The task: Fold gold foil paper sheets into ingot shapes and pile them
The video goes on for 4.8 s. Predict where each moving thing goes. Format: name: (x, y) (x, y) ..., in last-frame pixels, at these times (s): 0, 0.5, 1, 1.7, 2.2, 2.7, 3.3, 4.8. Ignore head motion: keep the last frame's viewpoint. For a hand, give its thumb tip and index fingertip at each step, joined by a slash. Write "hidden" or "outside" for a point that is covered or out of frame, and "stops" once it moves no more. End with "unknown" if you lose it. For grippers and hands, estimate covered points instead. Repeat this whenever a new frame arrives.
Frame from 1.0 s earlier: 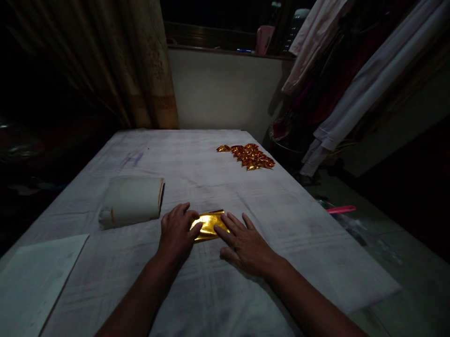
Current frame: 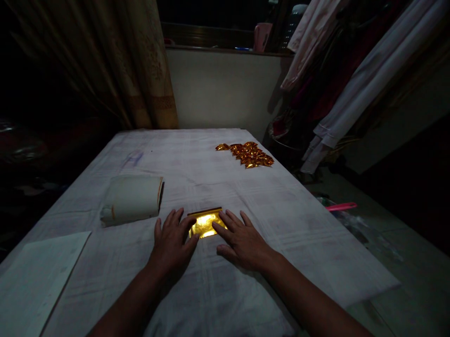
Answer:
left hand: (192, 233)/(192, 221) (189, 234)/(189, 217) (189, 234)/(190, 217) (188, 235)/(189, 215) (206, 232)/(209, 215) (191, 234)/(191, 216) (208, 234)/(210, 217) (195, 226)/(192, 233)

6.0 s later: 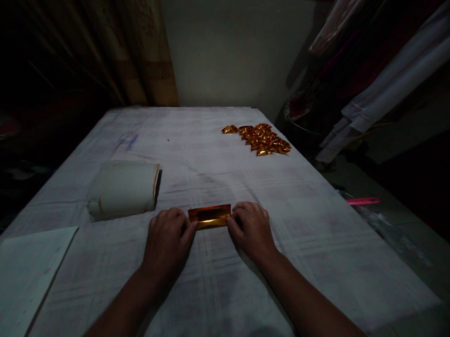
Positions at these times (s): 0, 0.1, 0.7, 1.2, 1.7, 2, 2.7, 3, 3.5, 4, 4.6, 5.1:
left hand: (194, 222)/(187, 232) (194, 222)/(187, 232) (192, 223)/(191, 224) (198, 224)/(201, 226) (197, 224)/(200, 227) (200, 229)/(207, 221) (196, 244)/(205, 228) (187, 244)/(195, 229) (188, 244)/(197, 228) (195, 229)/(193, 227) (200, 231)/(198, 236) (200, 234)/(196, 244)
right hand: (230, 218)/(233, 224) (230, 217)/(233, 224) (230, 218)/(226, 216) (218, 218)/(222, 215) (224, 217)/(230, 215) (231, 215)/(235, 212) (231, 214)/(235, 213) (231, 214)/(234, 213) (205, 246)/(199, 226) (228, 227)/(223, 218) (233, 219)/(231, 220) (231, 219)/(233, 221)

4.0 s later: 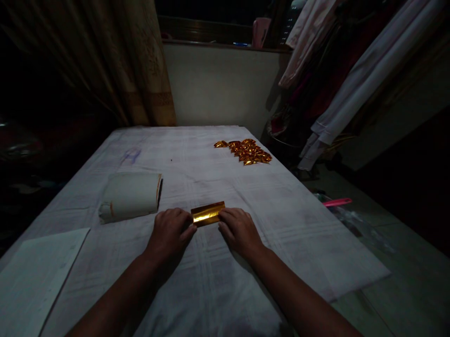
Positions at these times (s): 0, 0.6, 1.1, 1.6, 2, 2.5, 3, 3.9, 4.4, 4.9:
left hand: (193, 226)/(191, 225) (197, 225)/(195, 231) (198, 228)/(194, 238) (195, 226)/(195, 224) (199, 229)/(203, 226) (225, 250)/(215, 223) (204, 247)/(199, 221) (208, 242)/(203, 219) (205, 245)/(204, 224) (194, 227)/(194, 225)
right hand: (221, 224)/(216, 216) (225, 218)/(224, 219) (224, 217)/(226, 219) (223, 216)/(227, 218) (223, 216)/(227, 219) (223, 216)/(227, 218) (226, 216)/(225, 213) (222, 234)/(222, 216) (224, 233)/(221, 217) (229, 215)/(224, 207)

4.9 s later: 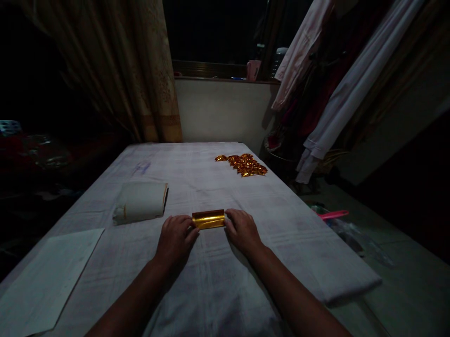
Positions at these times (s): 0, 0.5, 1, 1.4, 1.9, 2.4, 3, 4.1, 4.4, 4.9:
left hand: (196, 230)/(195, 228) (190, 227)/(193, 226) (192, 217)/(190, 217) (201, 210)/(195, 213) (212, 210)/(215, 206) (214, 236)/(217, 233) (207, 231)/(206, 232) (210, 228)/(214, 225) (223, 248)/(222, 227) (223, 249)/(222, 225)
right hand: (227, 221)/(223, 214) (224, 223)/(218, 217) (214, 223)/(215, 223) (215, 218)/(212, 210) (220, 211)/(220, 208) (228, 221)/(224, 220) (230, 223)/(226, 222) (229, 221)/(228, 214) (229, 220)/(228, 216) (225, 227)/(220, 216)

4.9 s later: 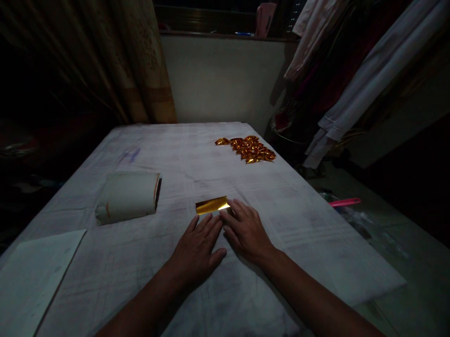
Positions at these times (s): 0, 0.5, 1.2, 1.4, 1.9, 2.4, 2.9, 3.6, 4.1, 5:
gold foil paper sheet with white backing: (212, 211) (213, 212) (213, 213) (212, 213) (213, 213) (211, 215) (205, 218) (200, 218) (200, 225) (205, 220)
left hand: (225, 251)/(224, 223) (225, 251)/(224, 224) (210, 251)/(209, 227) (205, 252)/(205, 228) (203, 251)/(205, 228) (198, 243)/(203, 232) (193, 234)/(190, 216) (190, 235)/(190, 230) (184, 230)/(182, 233) (191, 235)/(195, 218)
right hand: (227, 226)/(220, 213) (228, 236)/(227, 213) unknown

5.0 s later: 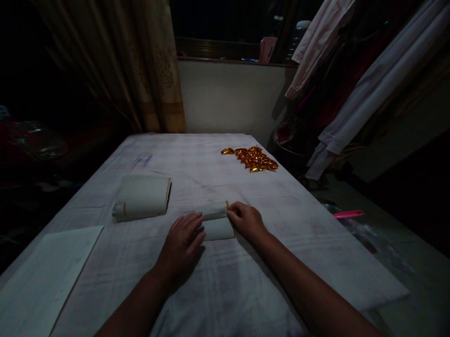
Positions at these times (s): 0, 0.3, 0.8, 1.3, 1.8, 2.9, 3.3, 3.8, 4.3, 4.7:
left hand: (200, 233)/(204, 219) (211, 246)/(211, 222) (212, 244)/(210, 226) (210, 242)/(209, 227) (207, 233)/(208, 228) (200, 228)/(202, 227) (210, 238)/(216, 222) (222, 254)/(222, 226) stops
right hand: (230, 212)/(228, 214) (230, 211)/(228, 203) (223, 242)/(215, 226) (220, 234)/(216, 226) (219, 244)/(215, 224) (223, 220)/(221, 222) (222, 219)/(222, 221) (221, 217)/(225, 220) (222, 214)/(226, 219) (222, 214)/(226, 217)

